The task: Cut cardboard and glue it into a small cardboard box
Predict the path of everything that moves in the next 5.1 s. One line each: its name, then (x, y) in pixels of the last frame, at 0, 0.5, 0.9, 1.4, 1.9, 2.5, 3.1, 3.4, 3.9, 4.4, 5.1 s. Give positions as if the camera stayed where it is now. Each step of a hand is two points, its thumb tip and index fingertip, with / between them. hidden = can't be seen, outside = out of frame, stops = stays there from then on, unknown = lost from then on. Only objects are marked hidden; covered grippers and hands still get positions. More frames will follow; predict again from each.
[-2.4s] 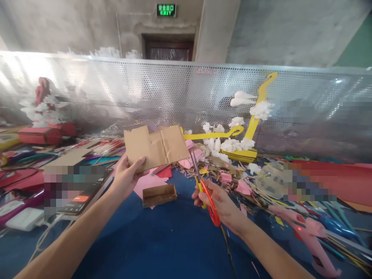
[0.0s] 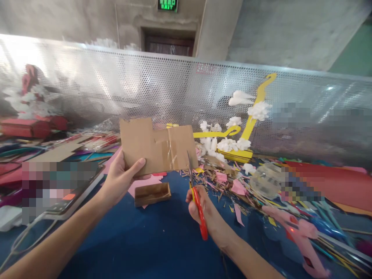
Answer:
brown cardboard sheet: (158, 148) (156, 147) (155, 147) (155, 142) (160, 144) (153, 152) (153, 152) (156, 158) stops
left hand: (145, 158)/(139, 146) (143, 157)/(137, 146) (143, 157)/(137, 146) (149, 161)/(157, 163) (179, 160)/(175, 170) (173, 168)/(170, 182) (172, 169)/(170, 183) (178, 175)/(175, 192) (176, 175)/(174, 192) (180, 178)/(177, 193) (181, 181)/(181, 198)
right hand: (186, 203)/(189, 198) (190, 197)/(189, 190) (187, 197)/(184, 193) (187, 200)/(184, 196) (179, 209)/(186, 201) (183, 205)/(180, 198) (182, 203)/(182, 202) (187, 203)/(184, 200) (184, 204)/(179, 194) (186, 202)/(179, 200) (192, 194)/(185, 196)

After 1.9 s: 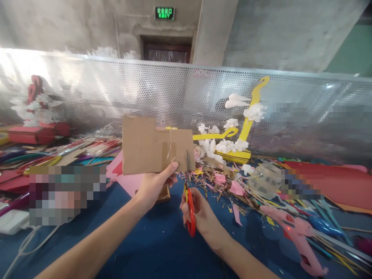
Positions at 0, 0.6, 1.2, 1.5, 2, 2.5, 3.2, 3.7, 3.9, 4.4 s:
brown cardboard sheet: (158, 148) (152, 155) (151, 155) (154, 161) (154, 161) (155, 162) (155, 163) (156, 161) (156, 163) (156, 165)
left hand: (177, 162)/(173, 172) (171, 170)/(168, 183) (170, 171)/(169, 185) (176, 177)/(173, 194) (174, 176)/(172, 193) (178, 180)/(176, 194) (179, 183)/(179, 199) (180, 182)/(177, 200) (180, 184)/(170, 204) (182, 189)/(177, 208)
right hand: (177, 209)/(185, 202) (181, 205)/(178, 199) (179, 203)/(181, 203) (185, 203)/(183, 201) (181, 204)/(177, 195) (184, 202)/(178, 201) (188, 195)/(183, 196) (185, 198)/(180, 198) (186, 200)/(180, 196) (191, 192)/(184, 191)

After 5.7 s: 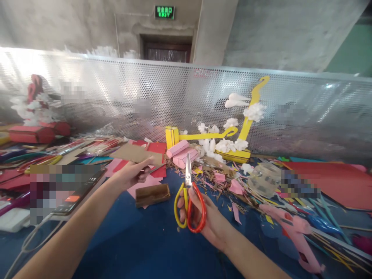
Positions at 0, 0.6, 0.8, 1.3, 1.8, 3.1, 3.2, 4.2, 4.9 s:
brown cardboard sheet: (137, 154) (138, 175) stops
red and yellow scissors: (189, 191) (206, 188) (215, 189) stops
small open cardboard box: (152, 195) (160, 192) (163, 193) (178, 194) (174, 192) (161, 185) (164, 184) (173, 198) (169, 189)
narrow cardboard strip: hidden (199, 200) (199, 200) (193, 209) (190, 191) (193, 195) (189, 198) (185, 201) (188, 188)
left hand: (157, 159)/(149, 168) (159, 207)/(161, 185) (161, 202)/(166, 187) (172, 201)/(182, 185) (170, 199)/(176, 181) (161, 170)/(167, 176) (162, 171)/(168, 176) (175, 187)/(177, 183) (163, 192)/(165, 177)
right hand: (190, 188)/(181, 196) (212, 191)/(209, 188) (201, 188)/(196, 186) (180, 208)/(179, 204) (190, 191)/(191, 197) (193, 188)/(194, 188) (190, 191)/(194, 194) (185, 194)/(191, 200) (193, 187)/(191, 188)

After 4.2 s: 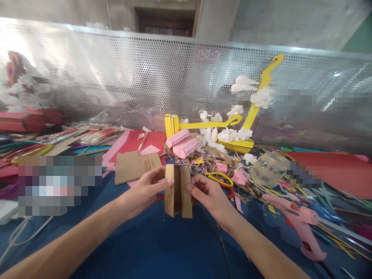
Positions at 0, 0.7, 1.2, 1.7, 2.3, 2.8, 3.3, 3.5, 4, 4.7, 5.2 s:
red and yellow scissors: (220, 181) (220, 181) (220, 181) (208, 177) (210, 172) (193, 188) (191, 189) (192, 188) (192, 189) (203, 185) (202, 189)
small open cardboard box: (174, 190) (168, 180) (164, 186) stops
narrow cardboard strip: (186, 191) (189, 178) (177, 191) (173, 168) (165, 163) (168, 167) (167, 173) (168, 174) (169, 175) (163, 167) (170, 178)
left hand: (175, 178)/(178, 173) (163, 183)/(165, 167) (177, 195)/(182, 191) (172, 173)/(167, 180) (167, 165)/(164, 177) (170, 170)/(166, 183) (172, 175)/(169, 186) (171, 176)/(169, 186) (173, 178)/(169, 190) (164, 168)/(164, 179) (168, 180)/(167, 174)
right hand: (186, 185)/(192, 191) (195, 178)/(192, 178) (187, 185)/(183, 186) (218, 183)/(209, 176) (200, 181)/(209, 179) (186, 197)/(194, 188) (184, 198)/(192, 188) (185, 197)/(194, 187) (183, 200)/(198, 199) (190, 185)/(203, 191) (204, 180)/(211, 196)

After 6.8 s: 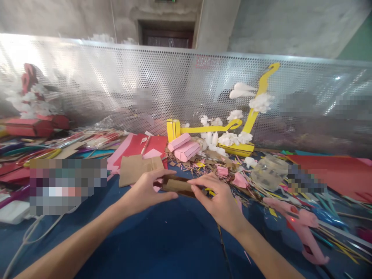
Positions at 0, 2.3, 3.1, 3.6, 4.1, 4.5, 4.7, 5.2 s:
brown cardboard sheet: (140, 168) (146, 168) (150, 155) (145, 149) (148, 145) (150, 144) (155, 146) (158, 149)
red and yellow scissors: (210, 193) (210, 193) (209, 196) (220, 174) (221, 175) (196, 187) (196, 183) (197, 181)
small open cardboard box: (177, 188) (169, 191) stops
left hand: (178, 196)/(176, 175) (149, 175)/(136, 158) (146, 160)/(138, 149) (139, 150)/(136, 147) (145, 153)/(142, 146) (147, 153)/(145, 146) (151, 156)/(148, 149) (155, 159)/(153, 150)
right hand: (194, 185)/(187, 186) (202, 176)/(198, 172) (210, 197)/(211, 194) (222, 180)/(223, 174) (209, 176)/(210, 179) (187, 195)/(196, 194) (187, 192)/(194, 191) (187, 188)/(195, 192)

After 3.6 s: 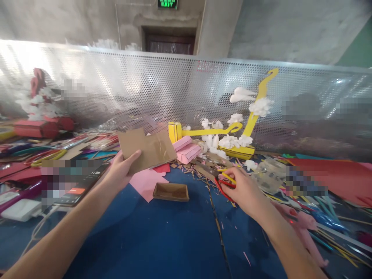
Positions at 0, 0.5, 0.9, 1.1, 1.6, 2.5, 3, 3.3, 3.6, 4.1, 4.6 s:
brown cardboard sheet: (148, 150) (150, 147) (153, 146) (157, 148) (161, 151) stops
red and yellow scissors: (220, 176) (221, 176) (197, 187) (197, 183) (198, 181) (197, 184) (195, 184) (196, 185) (197, 184) (195, 185) (191, 185)
left hand: (141, 152)/(139, 149) (147, 155)/(144, 148) (150, 155)/(147, 148) (154, 158)/(151, 151) (157, 161)/(156, 151) (158, 163)/(156, 152) (157, 161)/(156, 152) (156, 161)/(156, 152) (158, 163)/(157, 153) (158, 163)/(156, 152) (155, 159)/(156, 156)
right hand: (222, 182)/(224, 176) (209, 177)/(211, 180) (188, 196)/(197, 195) (188, 192)/(195, 192) (188, 189)/(195, 193) (195, 192)/(197, 195) (189, 195)/(191, 194) (186, 200)/(190, 195) (190, 199)/(192, 194) (188, 199)/(187, 190) (186, 202)/(184, 192)

